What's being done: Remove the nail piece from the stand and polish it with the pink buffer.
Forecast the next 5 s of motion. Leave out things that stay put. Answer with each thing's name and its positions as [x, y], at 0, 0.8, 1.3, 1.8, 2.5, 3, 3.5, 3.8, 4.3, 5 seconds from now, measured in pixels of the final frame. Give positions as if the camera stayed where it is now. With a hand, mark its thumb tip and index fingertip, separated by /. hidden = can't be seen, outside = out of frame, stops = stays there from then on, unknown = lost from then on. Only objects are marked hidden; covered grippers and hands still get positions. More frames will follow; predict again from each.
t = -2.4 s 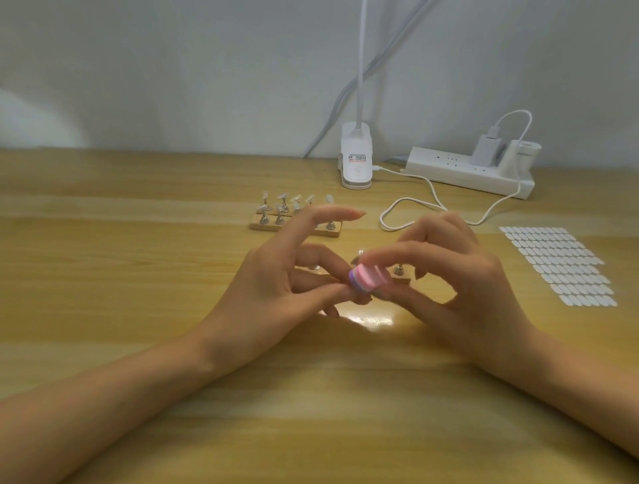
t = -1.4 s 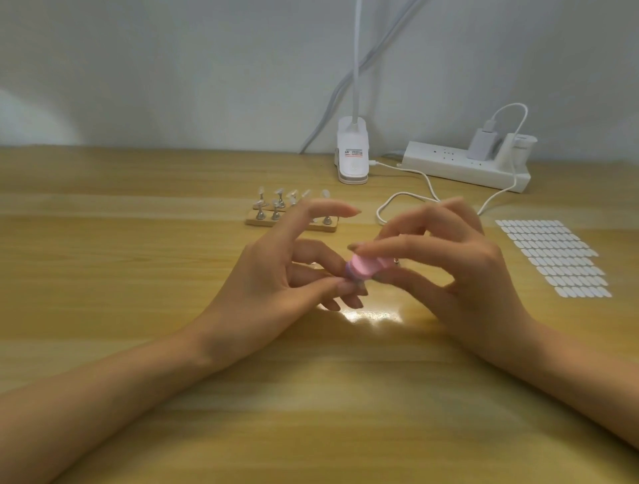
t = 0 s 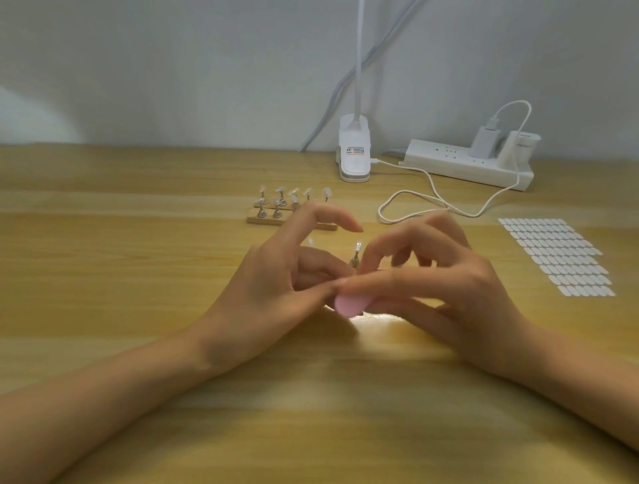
pink nail buffer: [353, 303] [377, 265] [385, 249] [371, 271] [359, 296] [354, 304] [380, 259] [366, 283] [362, 282] [359, 285]
left hand: [352, 280]/[354, 228] [351, 272]/[345, 217] [363, 279]/[343, 230] [362, 280]/[348, 217] [355, 278]/[348, 218] [355, 282]/[344, 221] [356, 284]/[348, 220] [357, 280]/[353, 191] [359, 281]/[348, 197] [372, 281]/[351, 198]
right hand: [363, 287]/[345, 273] [378, 270]/[367, 247] [387, 255]/[377, 229] [372, 273]/[363, 253] [364, 284]/[352, 267] [361, 289]/[353, 276] [380, 267]/[371, 241] [370, 283]/[364, 262] [367, 283]/[358, 266] [362, 281]/[352, 265]

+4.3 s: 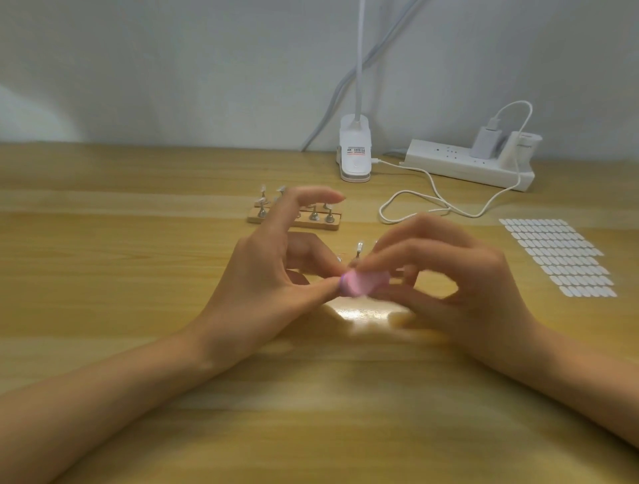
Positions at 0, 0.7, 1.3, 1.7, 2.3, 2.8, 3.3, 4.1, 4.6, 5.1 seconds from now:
pink nail buffer: [363, 282] [361, 286] [366, 278] [370, 262] [356, 292] [367, 266] [375, 258] [375, 263] [373, 275] [368, 271]
left hand: [361, 281]/[350, 197] [373, 281]/[353, 197] [369, 281]/[351, 200] [368, 281]/[350, 200] [358, 281]/[350, 214] [363, 281]/[353, 216] [365, 281]/[352, 215] [351, 280]/[345, 216] stops
right hand: [369, 283]/[360, 266] [363, 281]/[353, 265] [366, 275]/[357, 259] [368, 269]/[359, 252] [361, 282]/[348, 269] [366, 272]/[356, 256] [371, 267]/[362, 248] [370, 270]/[365, 248] [370, 273]/[367, 251] [369, 274]/[366, 253]

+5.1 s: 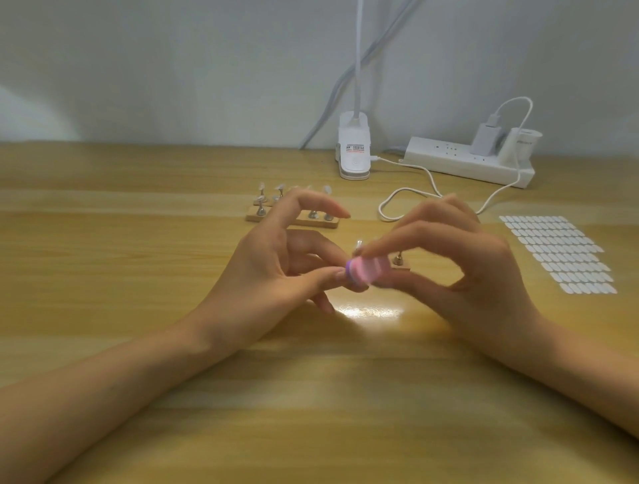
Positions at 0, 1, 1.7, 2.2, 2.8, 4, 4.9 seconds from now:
pink nail buffer: [367, 269] [375, 253] [366, 263] [378, 250] [376, 253] [371, 262] [384, 245]
left hand: [358, 271]/[346, 215] [362, 272]/[343, 222] [360, 267]/[340, 229] [355, 276]/[345, 239] [358, 267]/[319, 240] [357, 269]/[317, 245] [352, 268]/[315, 245]
right hand: [368, 272]/[365, 251] [374, 259]/[368, 237] [369, 264]/[362, 244] [380, 249]/[373, 230] [371, 261]/[364, 239] [368, 267]/[364, 245] [387, 249]/[384, 227]

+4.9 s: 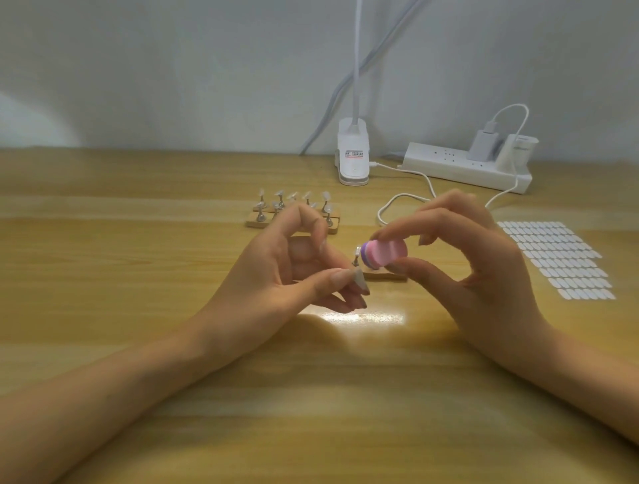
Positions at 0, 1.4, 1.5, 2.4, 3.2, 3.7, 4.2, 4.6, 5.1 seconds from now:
pink nail buffer: [383, 252] [380, 271] [399, 248] [387, 238] [397, 232] [389, 240] [390, 239] [380, 258] [383, 260]
clear nail piece on metal holder: [358, 279] [352, 283] [357, 287] [333, 258] [322, 257] [313, 264] stops
clear nail piece on metal holder: [356, 257] [356, 257] [356, 257] [356, 257] [356, 257] [339, 261] [340, 257] [330, 244] [337, 253]
wooden nail stand: [367, 276] [367, 276] [367, 276] [367, 276] [344, 274] [343, 277] [338, 276] stops
left hand: [351, 275]/[315, 252] [354, 279]/[317, 253] [358, 279]/[318, 253] [346, 261]/[342, 217] [332, 267]/[338, 220] [346, 272]/[343, 205] [351, 252]/[349, 190] [350, 248]/[337, 170] [345, 256]/[342, 179]
right hand: [386, 256]/[383, 234] [378, 272]/[381, 257] [388, 262]/[390, 241] [381, 242]/[385, 236] [403, 232]/[389, 226] [395, 241]/[381, 236] [397, 244]/[384, 234] [386, 260]/[378, 247] [390, 267]/[381, 246]

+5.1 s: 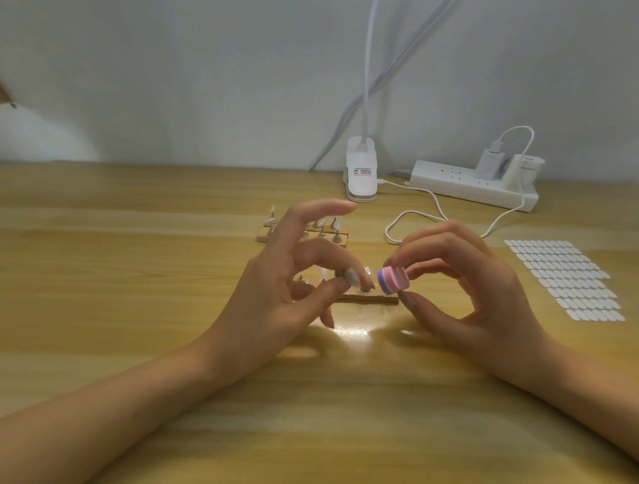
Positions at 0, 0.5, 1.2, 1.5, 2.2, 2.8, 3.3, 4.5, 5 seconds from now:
pink nail buffer: [392, 279] [390, 292] [387, 295] [389, 288] [386, 278] [368, 313] [377, 293] [385, 283] [368, 318]
clear nail piece on metal holder: [351, 277] [348, 274] [359, 294] [362, 292] [370, 296] hidden hidden [369, 303] [370, 304]
left hand: [355, 274]/[353, 201] [358, 288]/[346, 268] [362, 294]/[358, 291] [363, 297]/[357, 295] [362, 293]/[362, 294] [373, 310]/[351, 308] [371, 309]/[350, 309] [370, 306]/[358, 310] [370, 308]/[359, 312]
right hand: [399, 286]/[390, 265] [390, 297]/[387, 275] [392, 301]/[383, 281] [392, 297]/[385, 277] [387, 291]/[384, 269] [377, 303]/[370, 286] [381, 294]/[374, 275] [386, 291]/[377, 269] [373, 307]/[366, 290]

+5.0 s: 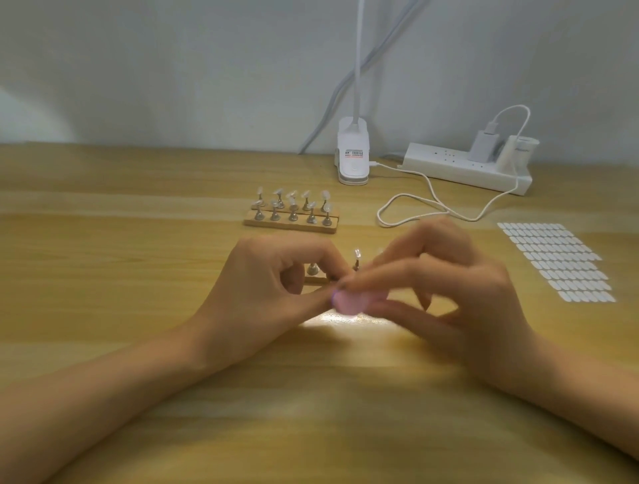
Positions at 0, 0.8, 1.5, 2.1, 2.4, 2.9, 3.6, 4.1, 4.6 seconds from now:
pink nail buffer: [356, 299] [381, 254] [376, 258] [361, 285] [373, 261] [362, 287] [359, 294] [379, 258] [357, 292]
right hand: [363, 289]/[355, 270] [379, 268]/[374, 242] [371, 271]/[366, 248] [366, 282]/[356, 261] [369, 273]/[359, 254] [366, 281]/[356, 262] [365, 286]/[354, 267] [377, 264]/[374, 221] [366, 291]/[351, 267]

